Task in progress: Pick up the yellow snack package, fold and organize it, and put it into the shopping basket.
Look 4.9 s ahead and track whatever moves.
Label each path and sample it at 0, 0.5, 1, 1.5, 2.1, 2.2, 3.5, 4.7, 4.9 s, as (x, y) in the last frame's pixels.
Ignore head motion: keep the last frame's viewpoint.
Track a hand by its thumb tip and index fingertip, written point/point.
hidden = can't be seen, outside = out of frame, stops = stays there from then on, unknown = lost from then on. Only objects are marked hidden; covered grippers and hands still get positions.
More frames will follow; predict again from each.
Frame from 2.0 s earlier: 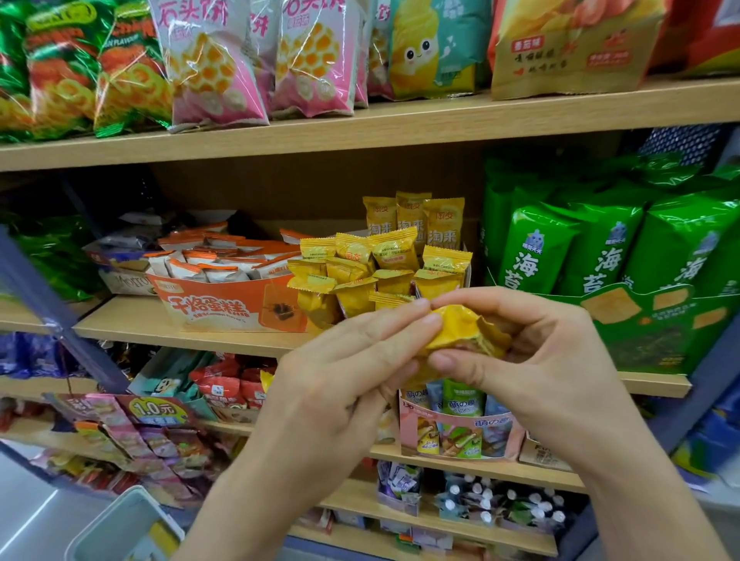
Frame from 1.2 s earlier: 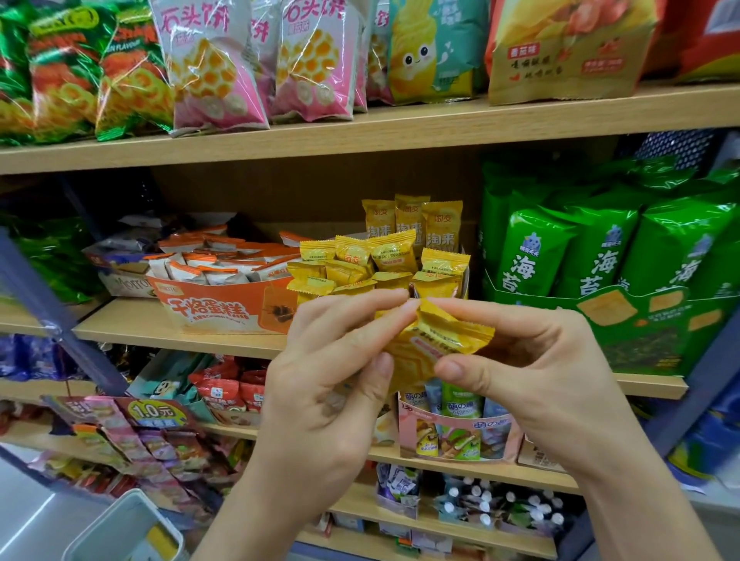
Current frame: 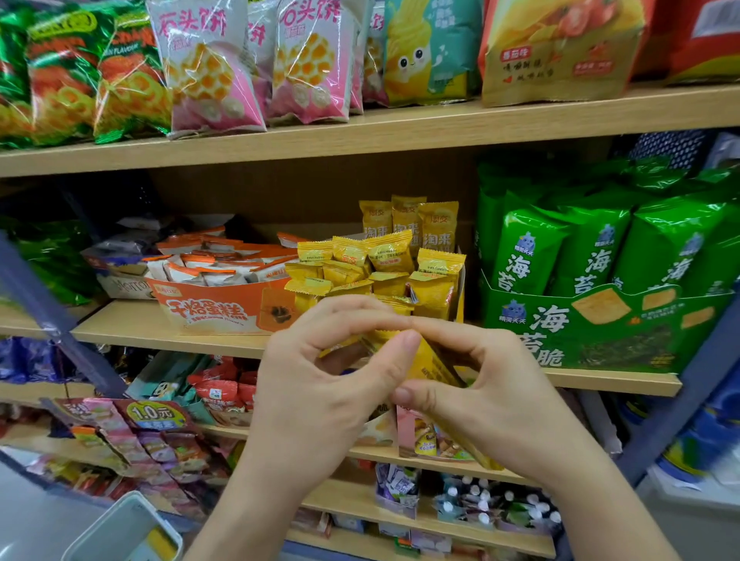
yellow wafer snack packet: (425, 372) (426, 361) (400, 333) (398, 324) (422, 338) (436, 333) hidden (437, 268) (433, 246)
left hand: (410, 339)/(419, 323) (406, 322)/(397, 297) (406, 336)/(363, 272) (372, 302)/(357, 259) (405, 352)/(436, 319) (407, 347)/(433, 308) unknown
right hand: (387, 399)/(377, 316) (390, 394)/(386, 295) (403, 379)/(399, 293) (424, 373)/(417, 297) (437, 372)/(422, 296) (455, 352)/(439, 295) unknown

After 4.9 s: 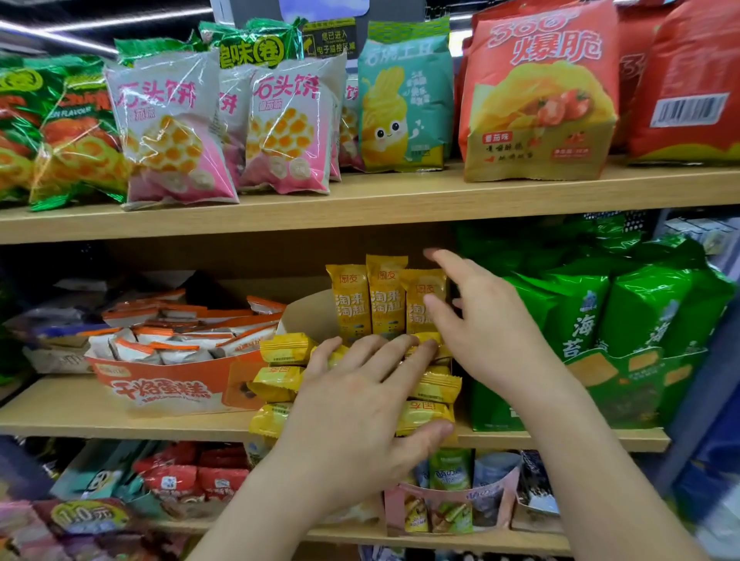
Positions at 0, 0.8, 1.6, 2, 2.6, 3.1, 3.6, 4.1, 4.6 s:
yellow wafer snack packet: (421, 298) (479, 254) (504, 350) (466, 413) (342, 549) outside outside outside (373, 474)
left hand: (448, 413)/(425, 349) (443, 370)/(435, 305) (407, 423)/(397, 355) (374, 447)/(375, 403) (282, 446)/(298, 445) (269, 487)/(281, 474) (295, 468)/(306, 461) (318, 479)/(323, 412) (341, 530)/(357, 427)
right hand: (424, 289)/(424, 239) (522, 261)/(520, 228) (593, 335)/(598, 304) (534, 393)/(561, 377) (360, 542)/(359, 437) (292, 499)/(291, 479) (294, 486)/(297, 468) (336, 450)/(330, 463) (400, 407)/(404, 420)

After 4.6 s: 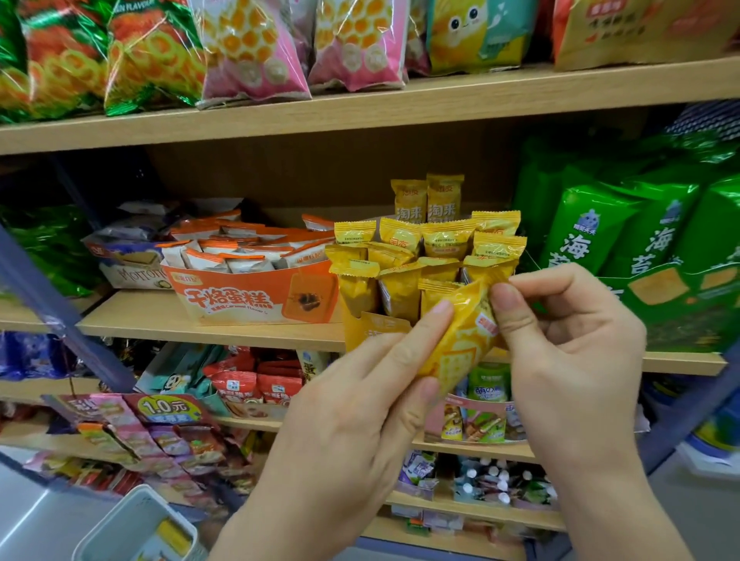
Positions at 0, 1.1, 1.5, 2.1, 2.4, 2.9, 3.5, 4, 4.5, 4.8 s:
yellow wafer snack packet: (460, 341) (424, 356) (414, 359) (430, 364) (434, 361) (423, 351) (434, 378) (413, 400) (436, 339) (438, 343)
left hand: (437, 378)/(451, 295) (386, 375)/(407, 334) (386, 372)/(394, 332) (396, 360)/(401, 330) (397, 347)/(405, 340) (385, 329)/(402, 305) (378, 323)/(386, 333) (409, 324)/(411, 319) (439, 365)/(424, 292) (419, 362)/(420, 298)
right hand: (488, 284)/(495, 292) (436, 365)/(435, 312) (442, 372)/(432, 321) (426, 382)/(404, 324) (433, 378)/(411, 323) (404, 353)/(389, 303) (415, 337)/(414, 305) (406, 340)/(417, 330) (448, 298)/(469, 304) (455, 302)/(456, 292)

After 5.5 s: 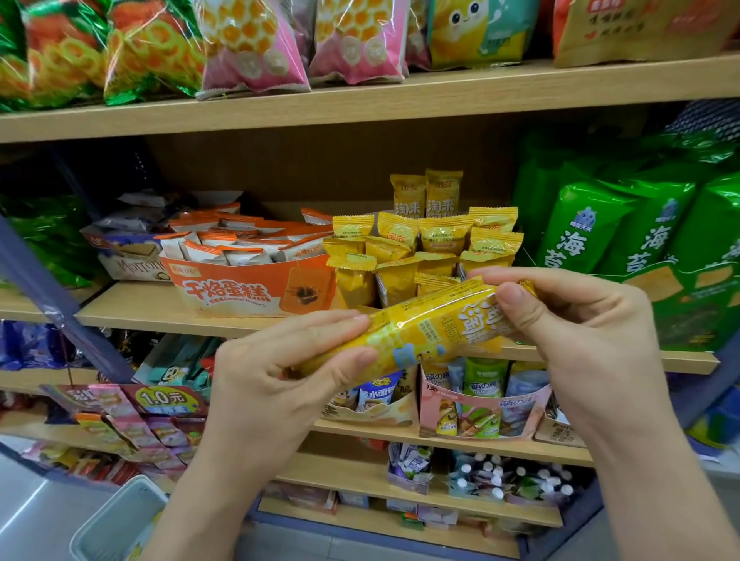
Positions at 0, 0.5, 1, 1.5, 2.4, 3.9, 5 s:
yellow wafer snack packet: (416, 330) (422, 307) (430, 308) (490, 281) (609, 174) hidden (501, 194)
yellow wafer snack packet: (407, 196) (407, 196) (407, 196) (407, 196) (407, 196) (410, 207) (534, 253)
left hand: (365, 353)/(366, 306) (309, 304)/(312, 266) (303, 269)/(319, 268) (363, 256)/(380, 258) (534, 266)/(500, 238) (519, 298)/(490, 282) (446, 256)/(443, 239)
right hand: (504, 286)/(491, 262) (536, 282)/(512, 273) (548, 286)/(510, 269) (638, 264)/(578, 237) (638, 169)/(667, 123) (447, 148)/(438, 142) (661, 222)/(674, 223)

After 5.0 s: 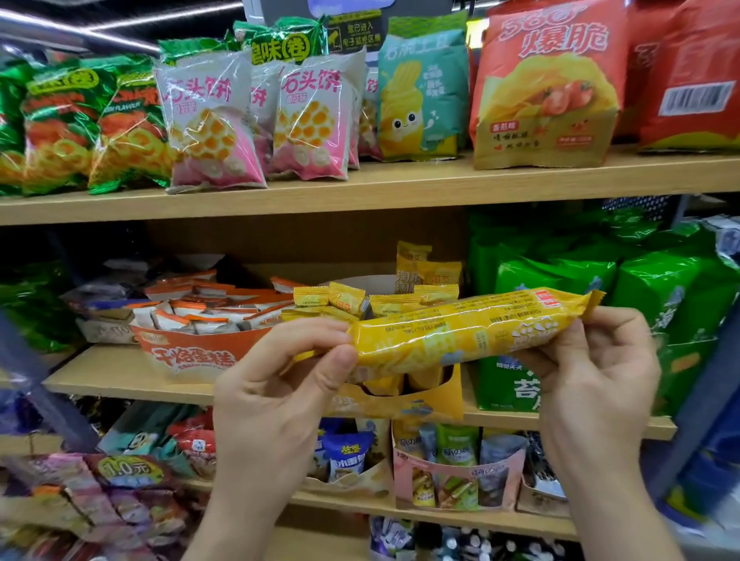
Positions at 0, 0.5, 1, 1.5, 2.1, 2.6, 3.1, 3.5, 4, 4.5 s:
yellow wafer snack packet: (468, 330) (413, 389) (371, 403) (383, 391) (394, 391) (381, 383) (371, 384) (363, 387) (411, 388) (385, 430)
left hand: (354, 354)/(359, 334) (323, 360)/(330, 359) (355, 387)/(360, 357) (310, 371)/(319, 365) (332, 389)/(356, 363) (368, 408)/(380, 368) (372, 410)/(388, 363) (348, 419)/(403, 353) (384, 415)/(411, 356) (384, 366)/(381, 383)
right hand: (568, 307)/(573, 312) (514, 328)/(515, 278) (365, 423)/(334, 359) (386, 419)/(377, 350) (374, 428)/(368, 344) (385, 423)/(384, 367) (374, 427)/(375, 365) (402, 419)/(393, 353) (404, 415)/(401, 345) (386, 431)/(382, 376)

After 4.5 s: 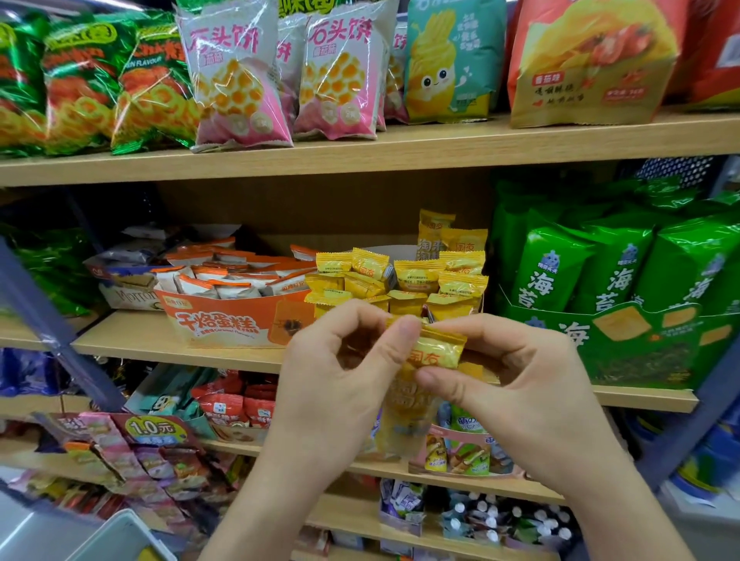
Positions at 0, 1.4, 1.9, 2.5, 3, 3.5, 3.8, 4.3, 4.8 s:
yellow wafer snack packet: (414, 387) (420, 357) (396, 381) (395, 331) (403, 348) (406, 354) (409, 353) (416, 339) (414, 346)
left hand: (424, 318)/(416, 338) (364, 320)/(384, 313) (319, 308)/(351, 315) (319, 340)/(374, 283) (370, 371)/(401, 318) (348, 361)/(373, 318) (340, 370)/(379, 316) (371, 362)/(384, 303) (382, 367)/(386, 302)
right hand: (422, 383)/(417, 332) (404, 389)/(392, 329) (412, 410)/(386, 305) (396, 378)/(394, 312) (396, 394)/(395, 324) (430, 383)/(426, 322) (433, 373)/(429, 316) (454, 333)/(451, 308) (449, 324)/(445, 330)

